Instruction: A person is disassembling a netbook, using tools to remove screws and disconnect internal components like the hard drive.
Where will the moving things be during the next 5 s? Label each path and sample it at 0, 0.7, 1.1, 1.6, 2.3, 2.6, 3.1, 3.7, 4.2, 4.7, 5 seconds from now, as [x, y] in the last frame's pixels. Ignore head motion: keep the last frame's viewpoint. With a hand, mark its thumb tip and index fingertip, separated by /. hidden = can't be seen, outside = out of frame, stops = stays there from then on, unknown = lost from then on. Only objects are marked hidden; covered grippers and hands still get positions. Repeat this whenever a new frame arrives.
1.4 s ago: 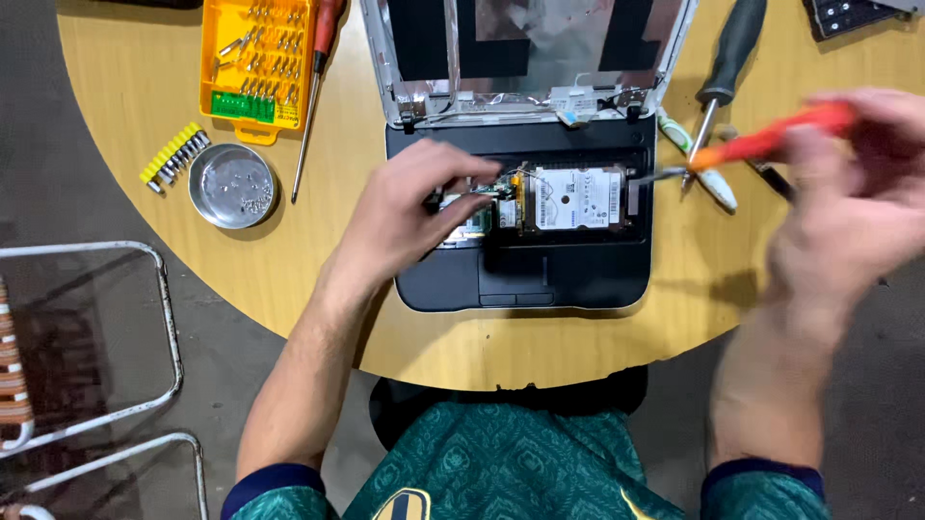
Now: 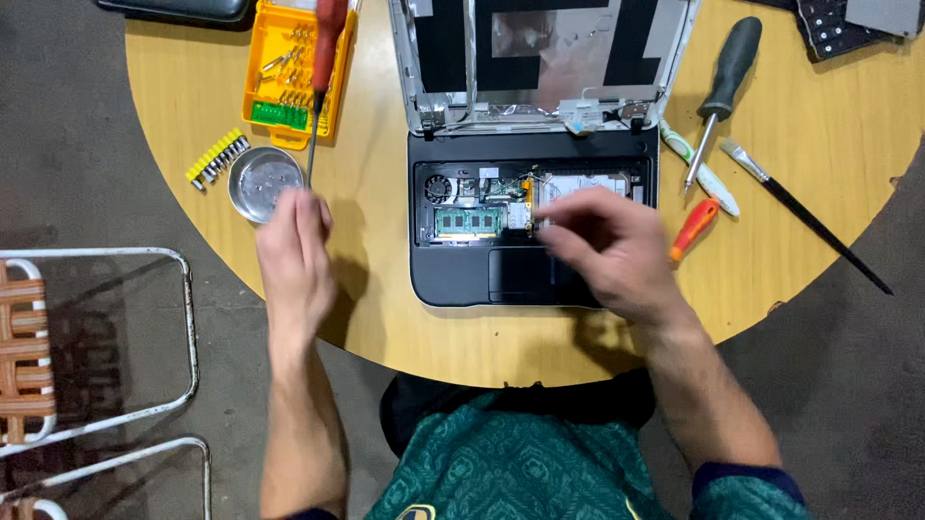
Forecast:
long red-handled screwdriver: [321, 79] [718, 190] [681, 194] [617, 183] [609, 213] [601, 202] [599, 223] [577, 191] [572, 188] [583, 170] [579, 180]
left hand: [312, 201]/[335, 224] [496, 241]/[520, 231] [489, 234]/[519, 226] [492, 235]/[522, 223] [491, 244]/[522, 217] [596, 250]/[558, 142] [593, 240]/[629, 214] [583, 234]/[581, 192] [568, 186]/[566, 240] [570, 168]/[575, 219] [580, 157]/[586, 228]
right hand: [545, 227]/[538, 203] [619, 198]/[585, 228] [600, 198]/[574, 221] [550, 211]/[540, 210] [532, 223]/[547, 219] [536, 223]/[557, 222] [628, 272]/[685, 173] [541, 217]/[607, 188] [608, 235]/[615, 191] [607, 194]/[621, 157] [599, 193]/[610, 166]

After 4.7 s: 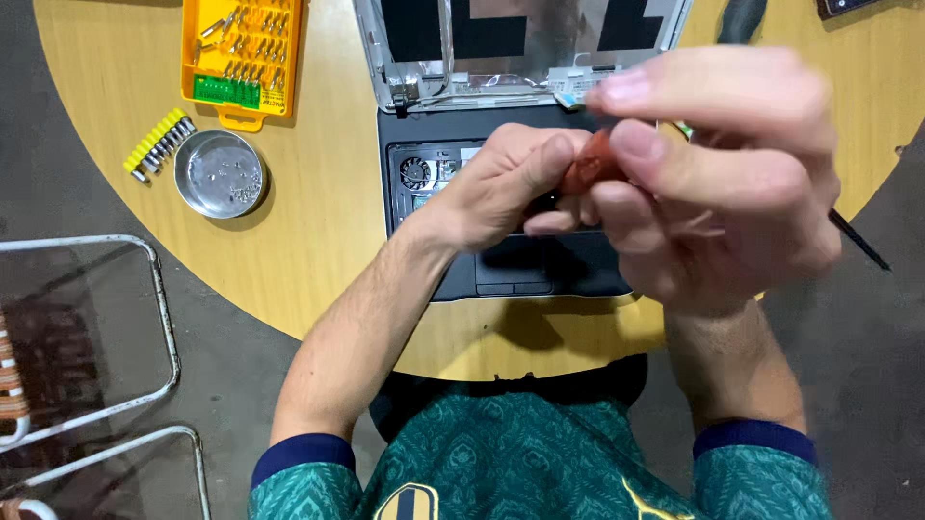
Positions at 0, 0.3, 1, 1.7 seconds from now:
long red-handled screwdriver: [590, 165] [582, 176] [598, 186] [570, 208]
left hand: [568, 153]/[570, 207] [578, 138]/[582, 216] [588, 156]/[577, 236] [578, 194]/[516, 223]
right hand: [619, 193]/[635, 146] [606, 189]/[621, 157] [606, 208]/[632, 194] [621, 207]/[619, 210]

